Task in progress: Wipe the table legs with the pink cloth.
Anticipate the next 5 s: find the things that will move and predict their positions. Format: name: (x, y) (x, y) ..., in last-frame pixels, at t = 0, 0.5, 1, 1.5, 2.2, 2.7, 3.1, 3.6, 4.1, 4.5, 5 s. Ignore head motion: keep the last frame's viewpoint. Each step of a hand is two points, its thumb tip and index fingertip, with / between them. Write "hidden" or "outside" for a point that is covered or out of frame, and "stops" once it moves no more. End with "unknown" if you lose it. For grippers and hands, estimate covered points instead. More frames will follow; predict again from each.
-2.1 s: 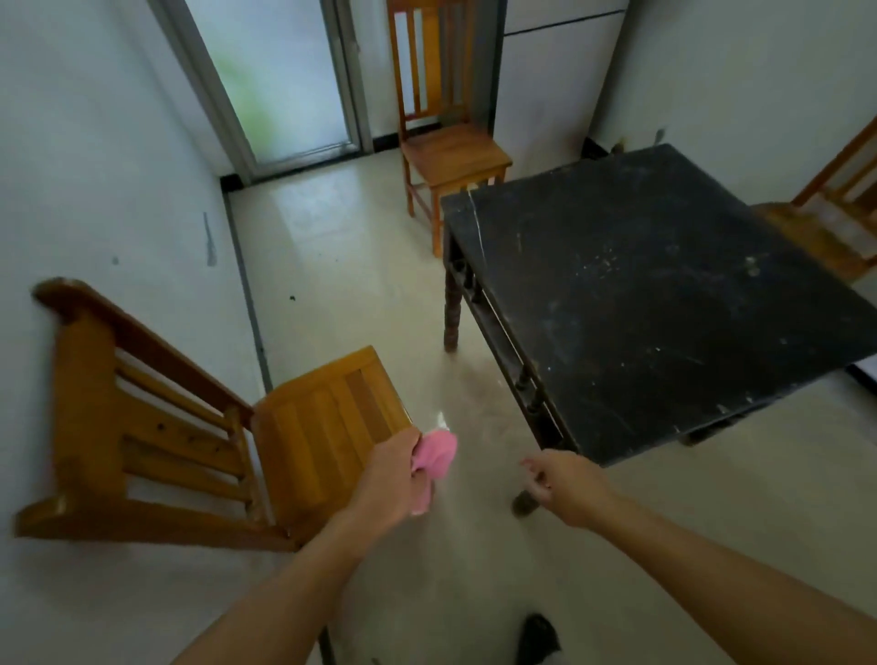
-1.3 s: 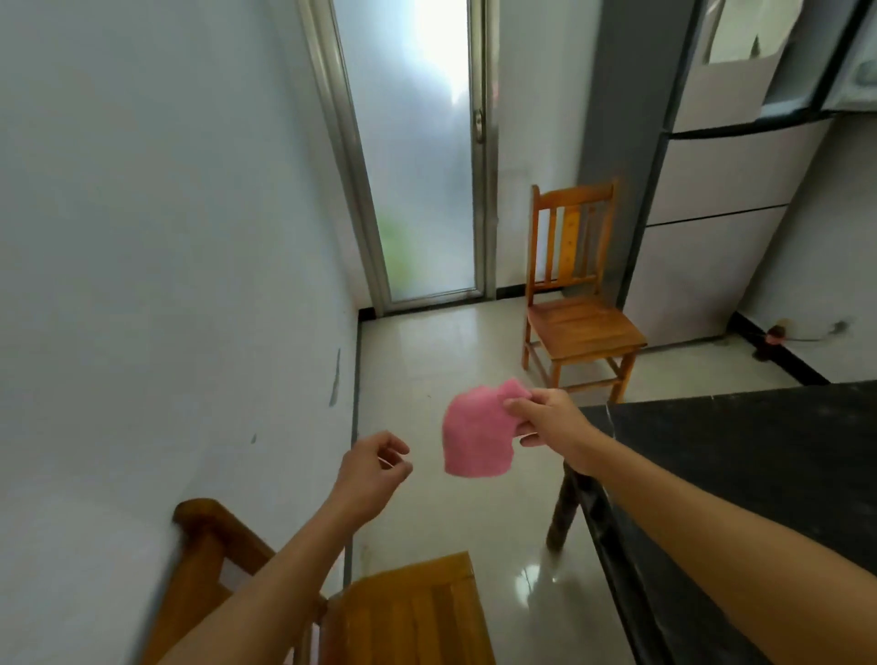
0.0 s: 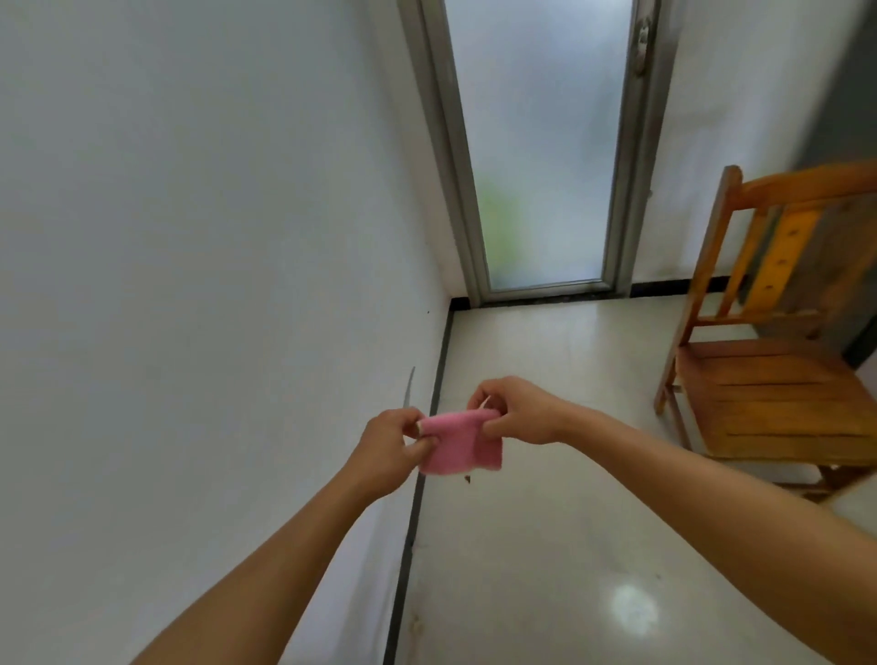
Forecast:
pink cloth: (459, 441) (586, 354) (721, 319) (702, 497) outside outside outside outside outside outside outside
left hand: (437, 433)/(435, 440) (508, 344)/(508, 342) (640, 273)/(639, 277) (703, 387)/(711, 394) (679, 617)/(699, 639) outside outside outside outside outside outside
right hand: (479, 433)/(471, 420) (598, 349)/(588, 345) (730, 295)/(723, 322) (697, 496)/(702, 502) outside outside outside outside outside outside outside

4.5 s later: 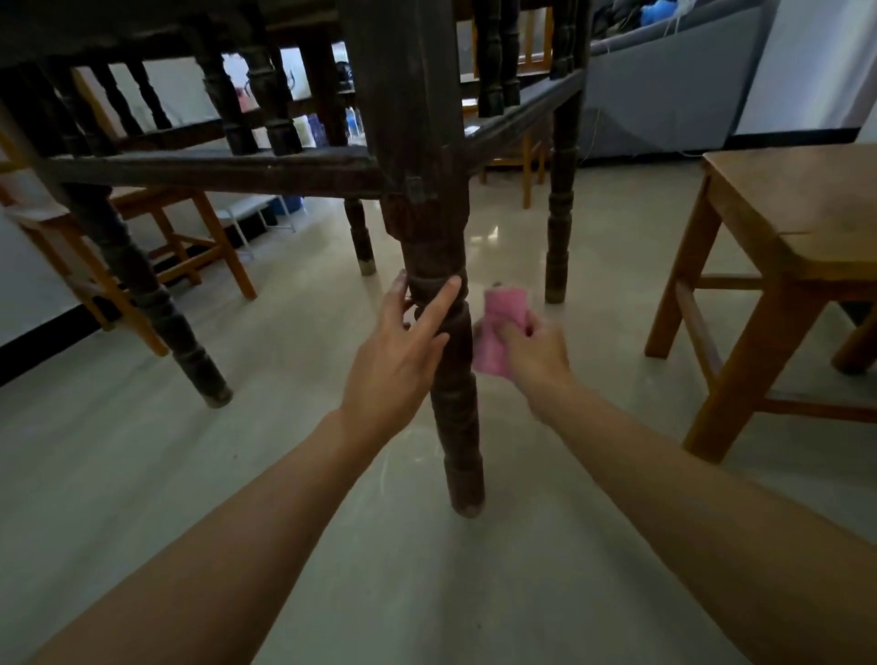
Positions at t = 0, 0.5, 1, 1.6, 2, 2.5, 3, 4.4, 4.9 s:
pink cloth: (500, 326) (498, 369) (486, 382) (479, 550) (473, 527) (460, 564) (466, 556) (389, 349) (411, 329)
left hand: (446, 334)/(451, 271) (452, 350)/(459, 296) (452, 383)/(464, 332) (446, 409)/(470, 366) (443, 420)/(465, 383) (446, 416)/(466, 383) (437, 423)/(464, 386) (392, 341)/(389, 338) (420, 311)/(410, 309)
right hand: (495, 313)/(492, 308) (498, 358)/(496, 350) (484, 372)/(478, 364) (476, 528)/(476, 529) (480, 512)/(469, 509) (457, 541)/(460, 544) (472, 553)/(460, 553) (452, 265)/(456, 214) (440, 268)/(435, 228)

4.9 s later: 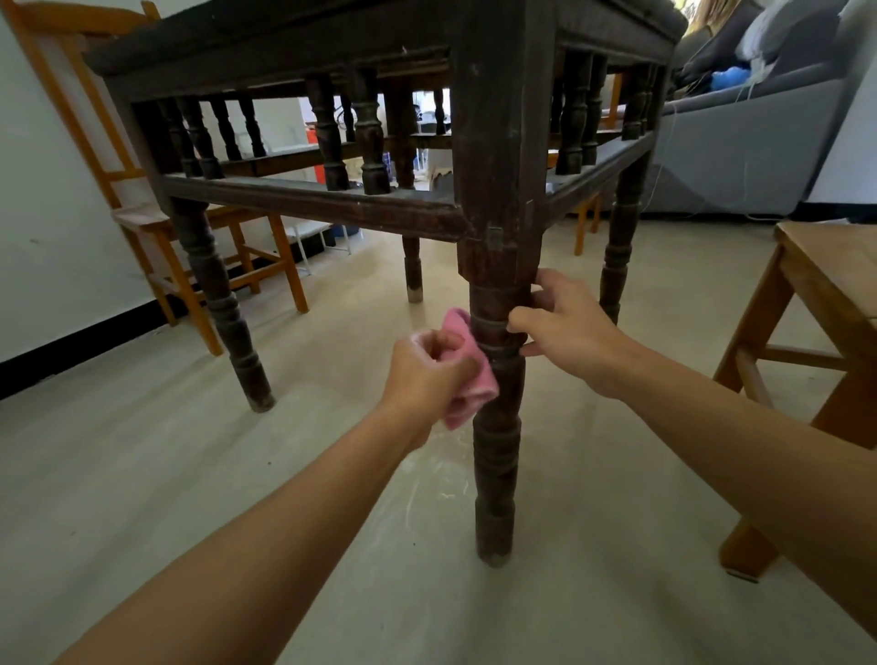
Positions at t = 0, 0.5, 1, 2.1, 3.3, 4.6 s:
pink cloth: (469, 367) (467, 352) (510, 471) (441, 469) (472, 564) outside
left hand: (479, 351)/(470, 348) (479, 359)/(471, 334) (514, 472)/(517, 476) (446, 463)/(432, 455) (464, 550)/(460, 549) outside
right hand: (505, 312)/(503, 273) (499, 332)/(505, 274) (502, 324)/(519, 235) (487, 401)/(476, 378) (471, 400)/(460, 386) (341, 484)/(345, 465)

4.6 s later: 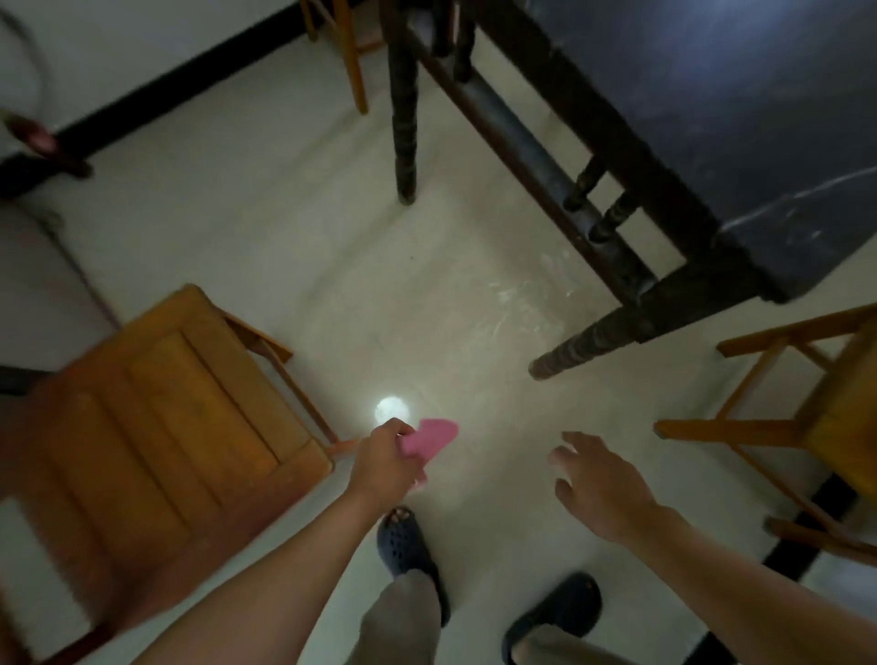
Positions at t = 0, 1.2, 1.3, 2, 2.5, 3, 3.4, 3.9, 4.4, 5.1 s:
pink cloth: (428, 441) outside outside outside outside outside (319, 18) (404, 81) (386, 71) (398, 71)
left hand: (419, 477)/(417, 450) outside outside outside outside outside outside (398, 41)/(414, 52) outside/(412, 25) (403, 17)/(412, 36)
right hand: (553, 470)/(542, 442) outside outside outside outside outside (308, 20)/(313, 28) (404, 77)/(419, 72) (384, 69)/(394, 63) (394, 73)/(405, 71)

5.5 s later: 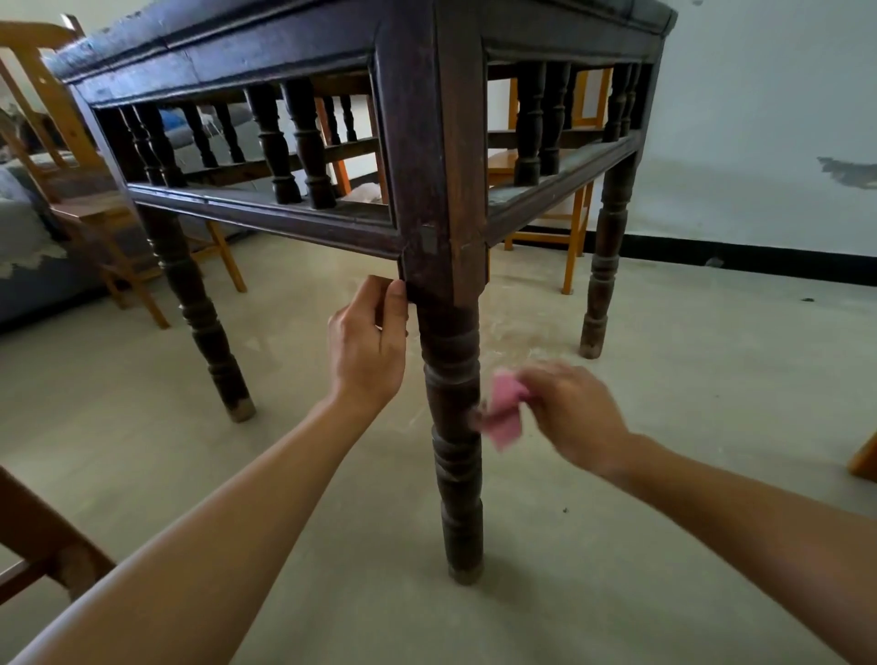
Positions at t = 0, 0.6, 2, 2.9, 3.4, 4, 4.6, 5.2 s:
pink cloth: (503, 407) (489, 328) (506, 439) (478, 553) (484, 560) (507, 505) (505, 482) (470, 587)
left hand: (396, 278)/(405, 302) (383, 270)/(399, 284) (428, 329)/(395, 259) (457, 393)/(444, 328) (452, 429)/(463, 375) (457, 457)/(471, 408) (441, 476)/(471, 432) (446, 476)/(472, 435)
right hand: (522, 385)/(505, 376) (491, 289)/(474, 313) (512, 433)/(502, 431) (482, 548)/(463, 548) (485, 555)/(478, 583) (497, 482)/(493, 502) (496, 489)/(507, 473) (474, 560)/(472, 567)

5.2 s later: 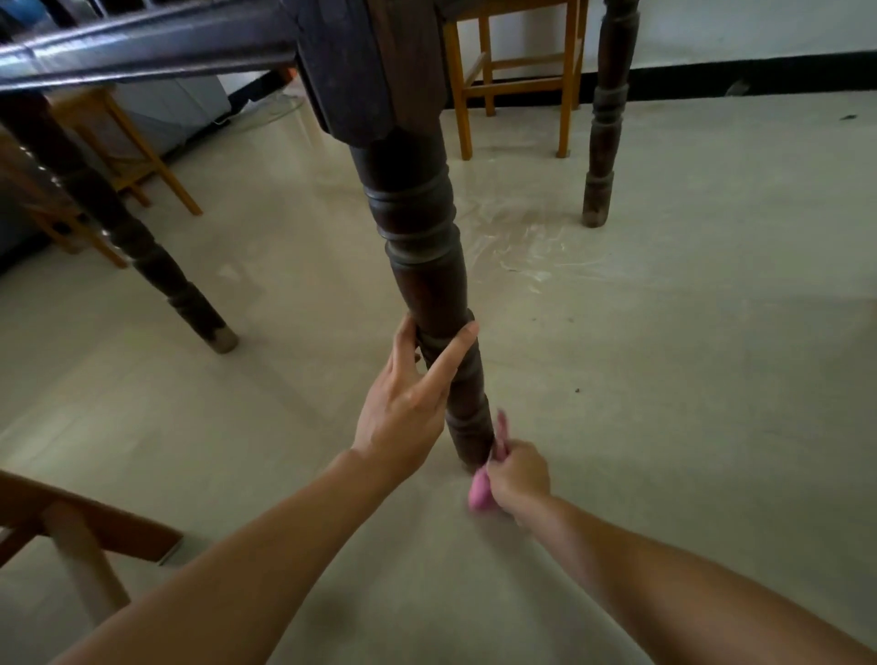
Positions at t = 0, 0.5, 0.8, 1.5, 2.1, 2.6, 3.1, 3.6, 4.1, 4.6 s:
pink cloth: (485, 479) (492, 500) (497, 433) (347, 274) (304, 250) (367, 230) (444, 307) (504, 438) (448, 432) (393, 393)
left hand: (440, 377)/(466, 325) (437, 383)/(465, 322) (436, 374)/(456, 326) (358, 223)/(346, 207) (310, 235)/(291, 222) (365, 211)/(355, 199) (434, 335)/(455, 313) (488, 434)/(506, 446) (442, 434)/(443, 429) (393, 391)/(387, 380)
right hand: (487, 454)/(486, 459) (495, 494)/(485, 480) (516, 440)/(499, 381) (466, 240)/(446, 198) (437, 159)/(423, 125) (435, 155)/(402, 132) (431, 166)/(412, 134) (420, 224)/(430, 126) (430, 251)/(436, 149) (441, 294)/(432, 199)

